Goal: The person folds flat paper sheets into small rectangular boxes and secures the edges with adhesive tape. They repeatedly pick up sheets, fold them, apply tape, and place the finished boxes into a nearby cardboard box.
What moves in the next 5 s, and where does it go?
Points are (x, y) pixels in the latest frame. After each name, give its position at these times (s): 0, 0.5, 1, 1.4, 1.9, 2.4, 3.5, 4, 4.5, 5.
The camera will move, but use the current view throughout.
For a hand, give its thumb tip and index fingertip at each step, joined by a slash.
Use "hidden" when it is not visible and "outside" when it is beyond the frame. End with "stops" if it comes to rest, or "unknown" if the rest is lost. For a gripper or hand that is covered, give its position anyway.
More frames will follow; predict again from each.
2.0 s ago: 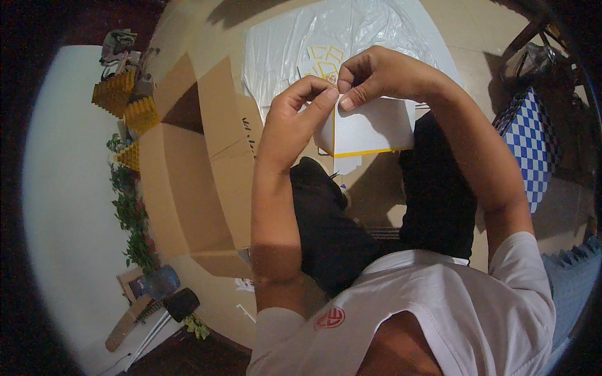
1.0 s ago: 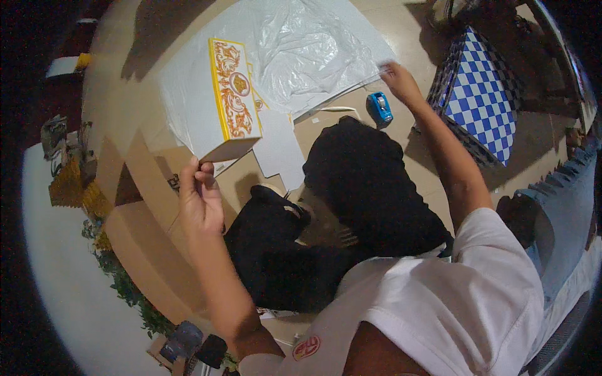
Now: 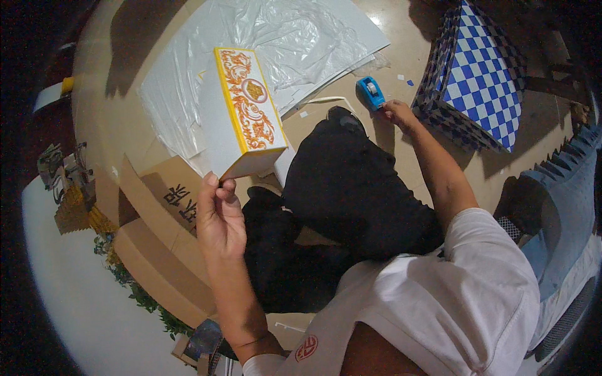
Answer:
white and yellow patterned paper box: (241, 113) (227, 116) (195, 125) (140, 132) (93, 155) (93, 155) (117, 161) (150, 176) (141, 215) (172, 211)
left hand: (211, 180)/(213, 174) (203, 179)/(207, 176) (194, 178)/(199, 174) (175, 176)/(176, 171) (168, 214)/(164, 220) (175, 218)/(168, 223) (173, 216)/(178, 209) (142, 212)/(154, 194) (151, 244)/(170, 211) (146, 215)/(161, 182)
right hand: (384, 104)/(382, 106) (384, 106)/(381, 110) (374, 121)/(375, 122) (231, 118)/(217, 58) (170, 190)/(166, 118) (170, 193)/(162, 123) (162, 172)/(160, 95) (189, 182)/(158, 136) (193, 185)/(171, 158) (185, 269)/(133, 199)

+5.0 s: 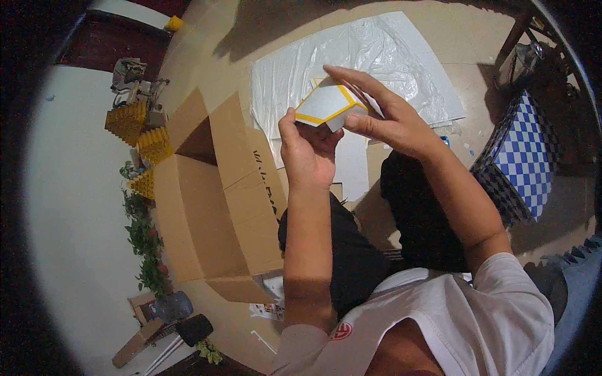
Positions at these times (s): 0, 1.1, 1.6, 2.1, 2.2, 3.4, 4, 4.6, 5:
white and yellow patterned paper box: (331, 109) (338, 109) (336, 107) (340, 115) (339, 121) (375, 137) (365, 132) (319, 100) (281, 129)
left hand: (286, 111)/(311, 102) (330, 102)/(337, 94) (336, 99)/(339, 94) (323, 103)/(322, 100) (323, 110)/(322, 107) (369, 129)/(364, 125) (359, 125)/(356, 124) (340, 116)/(331, 115) (335, 130)/(329, 123)
right hand: (351, 122)/(333, 76) (356, 91)/(332, 63) (353, 92)/(328, 70) (371, 79)/(357, 56) (405, 77)/(392, 62) (448, 164)/(444, 167) (431, 175)/(431, 178) (373, 107)/(366, 82) (352, 119)/(344, 94)

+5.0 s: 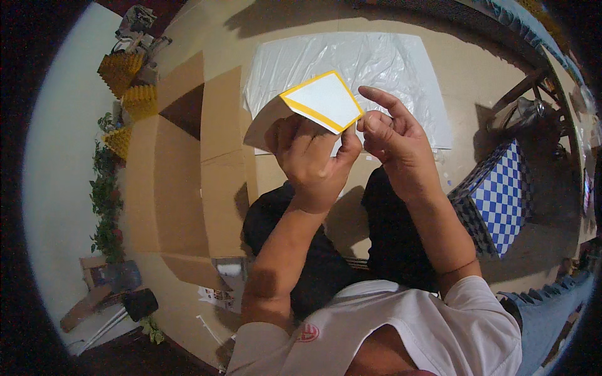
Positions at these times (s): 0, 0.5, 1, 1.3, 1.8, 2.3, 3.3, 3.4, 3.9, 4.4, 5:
white and yellow patterned paper box: (309, 106) (301, 118) (298, 111) (307, 109) (318, 101) (264, 124) (180, 153) (186, 160) (195, 188) hidden hidden
left hand: (345, 126)/(343, 117) (352, 139)/(349, 128) (337, 132)/(334, 123) (336, 131)/(327, 122) (338, 125)/(332, 107) (353, 126)/(347, 119) (214, 149)/(215, 145) (220, 153)/(221, 148) (274, 152)/(279, 147) (310, 176)/(302, 171) (314, 164)/(315, 162)
right hand: (370, 119)/(363, 94) (366, 121)/(358, 106) (351, 119)/(343, 110) (344, 123)/(344, 92) (340, 136)/(351, 91) (369, 104)/(359, 91) (361, 105)/(353, 103) (358, 109)/(350, 107) (354, 106)/(352, 109) (350, 148)/(355, 139) (348, 148)/(351, 152)

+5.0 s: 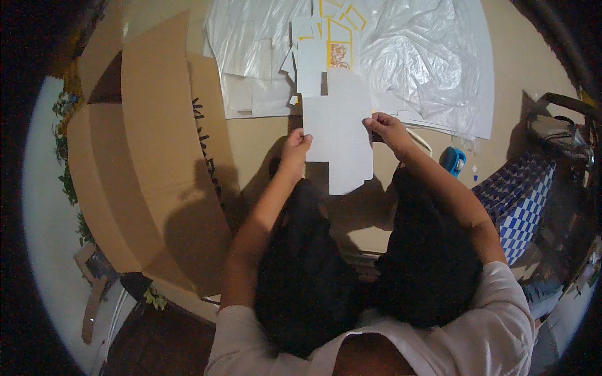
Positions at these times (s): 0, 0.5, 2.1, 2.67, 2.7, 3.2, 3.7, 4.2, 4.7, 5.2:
white and yellow patterned paper sheet: (339, 130) (375, 73) (365, 86) (421, 347) (414, 357) (376, 315) (378, 359) (387, 335) (383, 313) (401, 306)
left hand: (311, 136)/(313, 132) (311, 128)/(316, 122) (359, 85)/(357, 75) (404, 327)/(415, 262) (401, 339)/(414, 279) (354, 298)/(349, 237) (400, 344)/(412, 311) (324, 351)/(362, 263) (228, 352)/(225, 309) (270, 344)/(266, 283)
right hand: (366, 121)/(369, 127) (407, 104)/(401, 88) (420, 136)/(413, 117) unknown

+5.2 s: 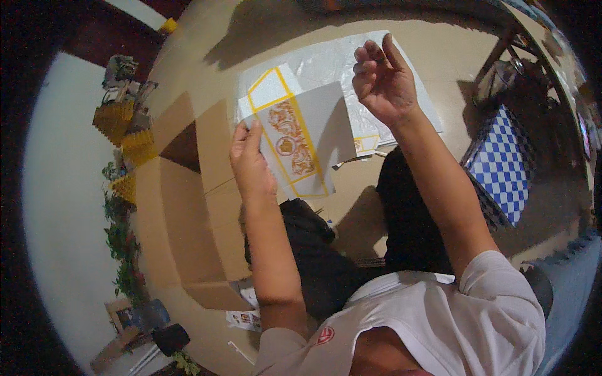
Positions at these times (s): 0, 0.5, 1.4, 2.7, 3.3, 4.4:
white and yellow patterned paper sheet: (297, 133) (294, 140) (303, 142) (310, 141) (298, 121) (305, 114)
left hand: (255, 123)/(257, 113) (257, 124)/(261, 116) (256, 123)/(266, 123) (271, 119)/(278, 124) (260, 103)/(263, 98) (285, 114)/(287, 106)
right hand: (394, 40)/(364, 41) (325, 82)/(323, 83) (327, 74)/(326, 76) (331, 72)/(325, 82) (315, 88)/(317, 97) (326, 83)/(333, 78)

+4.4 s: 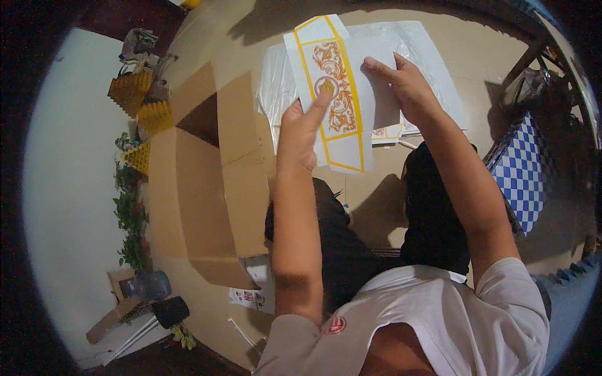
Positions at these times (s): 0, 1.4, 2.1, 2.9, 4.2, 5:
white and yellow patterned paper sheet: (340, 91) (332, 86) (321, 83) (320, 74) (330, 122) (348, 126)
left hand: (320, 88)/(322, 81) (316, 89)/(317, 79) (334, 95)/(323, 78) (324, 83)/(317, 71) (320, 94)/(313, 84) (340, 84)/(335, 80)
right hand: (366, 62)/(370, 59) (380, 53)/(373, 57) (338, 81)/(348, 57) (338, 86)/(329, 71) (352, 68)/(344, 75) (352, 69)/(346, 73)

